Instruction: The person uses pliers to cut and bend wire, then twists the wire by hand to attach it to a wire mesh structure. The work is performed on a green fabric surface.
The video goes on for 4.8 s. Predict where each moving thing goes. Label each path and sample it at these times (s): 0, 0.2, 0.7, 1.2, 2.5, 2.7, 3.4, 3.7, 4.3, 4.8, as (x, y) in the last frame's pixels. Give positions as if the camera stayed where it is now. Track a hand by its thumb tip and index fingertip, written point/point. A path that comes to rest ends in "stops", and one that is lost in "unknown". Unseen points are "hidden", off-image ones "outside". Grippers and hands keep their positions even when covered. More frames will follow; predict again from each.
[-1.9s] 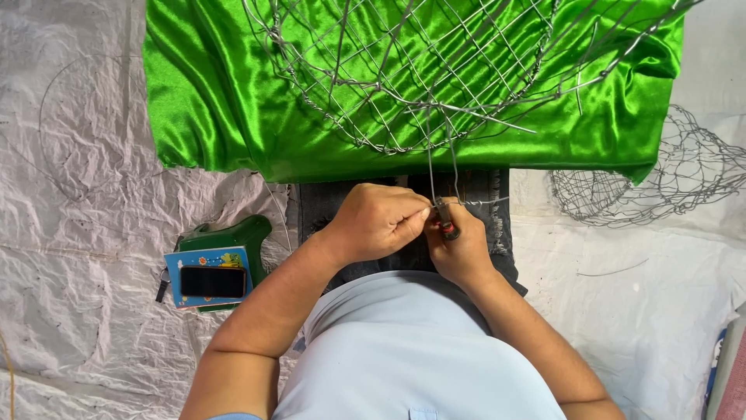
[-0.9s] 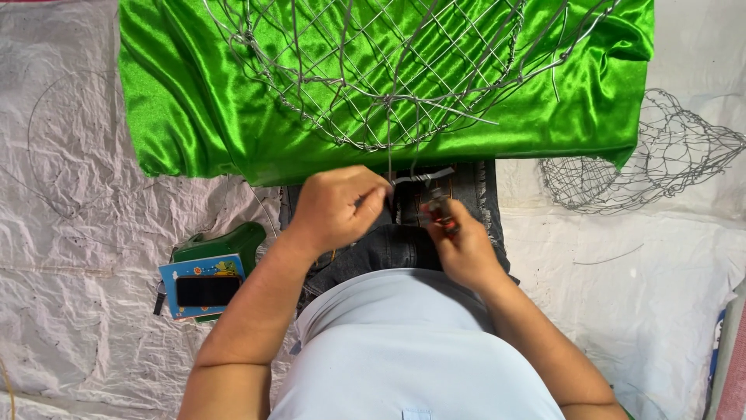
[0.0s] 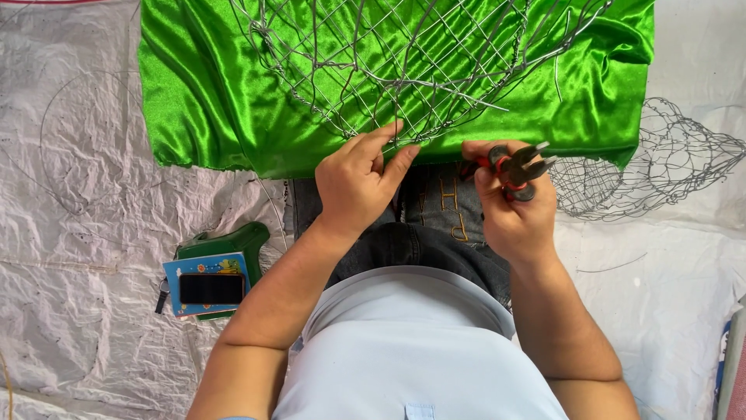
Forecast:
red and black pliers: (511, 173) (522, 168) (583, 128) (562, 126) (521, 139) (522, 139) (549, 141) (540, 142) (465, 157) (453, 165)
left hand: (409, 148)/(400, 125) (404, 129)/(407, 124) (405, 136)/(403, 122) (396, 135)/(400, 123) (419, 138)/(416, 130) (420, 138)/(418, 133) (422, 137)/(419, 129) (420, 135)/(418, 134) (409, 138)/(395, 118) (403, 128)/(405, 113)
right hand: (475, 166)/(476, 147) (481, 159)/(483, 142) (512, 102)/(558, 106) (500, 94)/(542, 103) (481, 92)/(500, 104) (482, 91)/(501, 104) (497, 95)/(526, 107) (489, 95)/(518, 110) (421, 122)/(453, 140) (419, 122)/(432, 145)

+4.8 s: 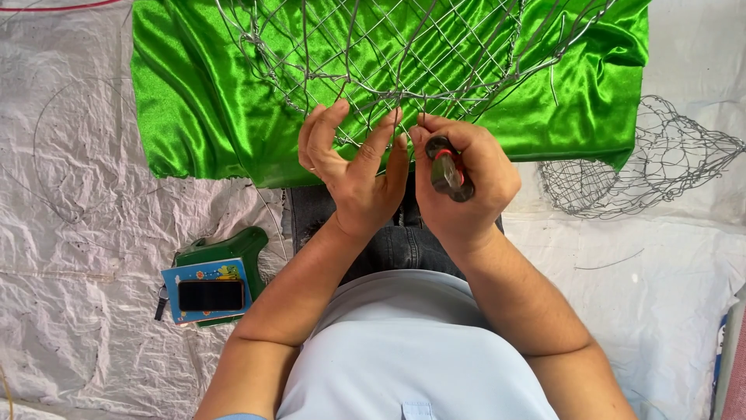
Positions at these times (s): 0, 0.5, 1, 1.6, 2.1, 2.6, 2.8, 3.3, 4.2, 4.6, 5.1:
red and black pliers: (449, 168) (478, 150) (481, 151) (512, 171) (522, 169) (528, 173) (533, 175) (491, 187) (440, 166) (443, 159) (451, 152)
left hand: (398, 130)/(400, 116) (408, 123)/(410, 107) (410, 136)/(393, 114) (415, 147)/(339, 121) (399, 135)/(343, 110) (400, 141)/(344, 121) (408, 153)/(358, 134) (434, 141)/(361, 114) (403, 139)/(404, 136) (398, 141)/(399, 140) (400, 138)/(400, 141)
right hand: (413, 125)/(427, 148) (430, 115)/(446, 138) (429, 119)/(445, 139) (459, 151)/(486, 150) (475, 154)/(490, 154) (479, 160)/(496, 164) (482, 163)/(498, 167) (453, 190)/(460, 165) (421, 190)/(427, 154) (424, 175)/(436, 146) (429, 161)/(453, 156)

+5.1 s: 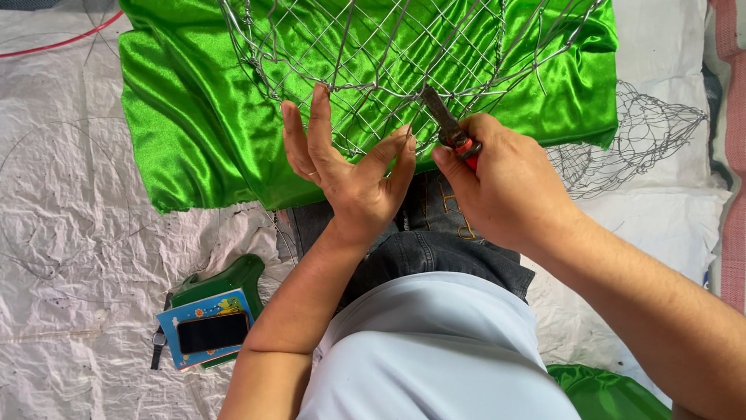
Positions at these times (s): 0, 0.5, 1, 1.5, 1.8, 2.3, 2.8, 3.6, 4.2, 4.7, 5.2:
red and black pliers: (458, 140) (477, 134) (495, 137) (624, 203) (642, 233) (599, 204) (594, 163) (571, 156) (463, 162) (434, 191) (431, 198)
large wire mesh basket: (379, 70) (381, 69) (382, 71) (378, 57) (378, 60) (374, 70) (374, 73) (364, 70) (364, 71) (370, 74) (374, 78)
left hand: (410, 131)/(409, 135) (413, 132)/(411, 135) (411, 133)/(410, 135) (417, 191)/(415, 193) (433, 222)/(412, 195) (392, 147)/(387, 143) (386, 145)/(374, 136) (373, 149)/(373, 143) (377, 148)/(376, 147) (374, 149)/(377, 145) (377, 152)/(379, 142)
right hand: (440, 150)/(458, 144) (431, 161)/(465, 157) (451, 173)/(459, 171) (548, 230)/(518, 229) (537, 234)/(510, 233) (510, 219)/(496, 209) (502, 195)/(483, 197) (490, 187)/(480, 180) (405, 175)/(405, 156) (406, 208)/(398, 204) (401, 210)/(396, 208)

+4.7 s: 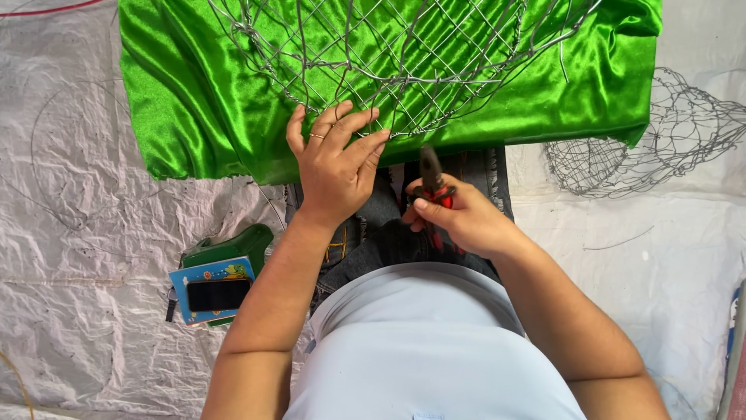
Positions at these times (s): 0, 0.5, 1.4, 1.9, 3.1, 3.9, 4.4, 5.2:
red and black pliers: (434, 196) (430, 203) (535, 204) (725, 86) (697, 75) stops
large wire mesh basket: (386, 58) (389, 62) (389, 54) (407, 7) outside outside outside outside
short piece of wire: (562, 58) (562, 58) (562, 58) (562, 58) (583, 14) (604, 74) (421, 22) (468, 56)
left hand: (385, 139)/(389, 135) (388, 142)/(390, 132) (388, 133)/(383, 128) (392, 107)/(382, 98) (398, 30)/outside outside outside outside
right hand: (415, 202)/(407, 197) (409, 204)/(404, 200) (488, 193)/(480, 179) (604, 78)/(622, 59) (554, 44)/(576, 39) (559, 94)/(554, 81) (422, 56)/(413, 36) (443, 83)/(419, 62)

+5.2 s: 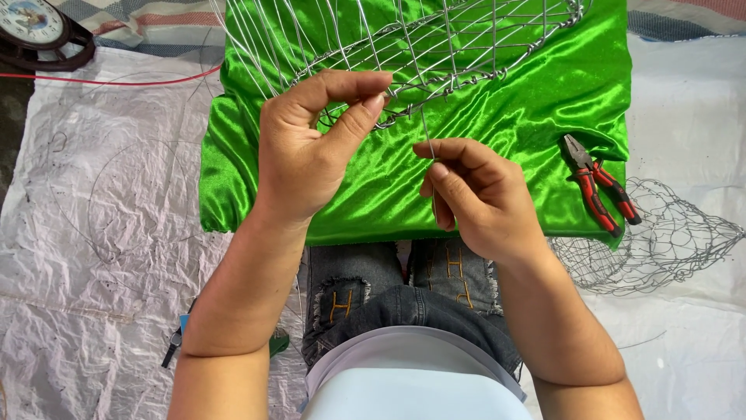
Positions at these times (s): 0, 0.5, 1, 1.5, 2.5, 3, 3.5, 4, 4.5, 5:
large wire mesh basket: (420, 52) (421, 66) (427, 75) (428, 108) (430, 129) (429, 131) (422, 135) (419, 138) stops
short piece of wire: (431, 154) (445, 182) (511, 138) (449, 215) (456, 239) (451, 231) (447, 231) (446, 231) (454, 241) (435, 219)
left hand: (380, 99)/(384, 80) (394, 121)/(392, 109) (405, 139)/(399, 130) (421, 195)/(419, 195) (424, 216)/(427, 216) (428, 221)/(427, 219) (428, 226)/(426, 218) (432, 235)/(420, 221) (421, 227)/(421, 224) (412, 218)/(413, 218)
right hand: (435, 166)/(420, 151) (449, 188)/(433, 177) (493, 151)/(495, 129) (456, 228)/(449, 219) (457, 237)/(458, 233) (450, 235)/(446, 230) (450, 241)/(445, 236) (448, 246)/(442, 240) (455, 255)/(450, 252) (437, 231)/(435, 225)

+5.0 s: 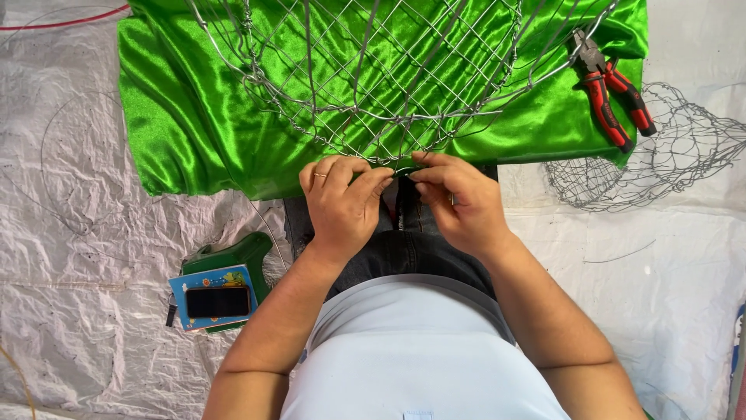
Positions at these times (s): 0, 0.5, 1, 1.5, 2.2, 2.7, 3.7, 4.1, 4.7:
short piece of wire: (410, 173) (441, 265) (432, 244) (435, 226) (429, 229) (430, 222) (412, 172) (407, 164) (413, 167)
left hand: (387, 170)/(388, 170) (416, 282)/(417, 268) (417, 248)/(413, 251) (406, 227)/(415, 229) (403, 223)/(411, 233) (409, 218)/(414, 227) (389, 178)/(388, 173) (383, 169)/(377, 166) (388, 183)/(380, 166)
right hand: (417, 181)/(415, 175) (461, 278)/(450, 270) (450, 250)/(441, 246) (507, 217)/(501, 217) (455, 228)/(448, 224) (454, 223)/(451, 220) (434, 171)/(439, 166) (429, 166)/(446, 160) (445, 165)/(455, 158)

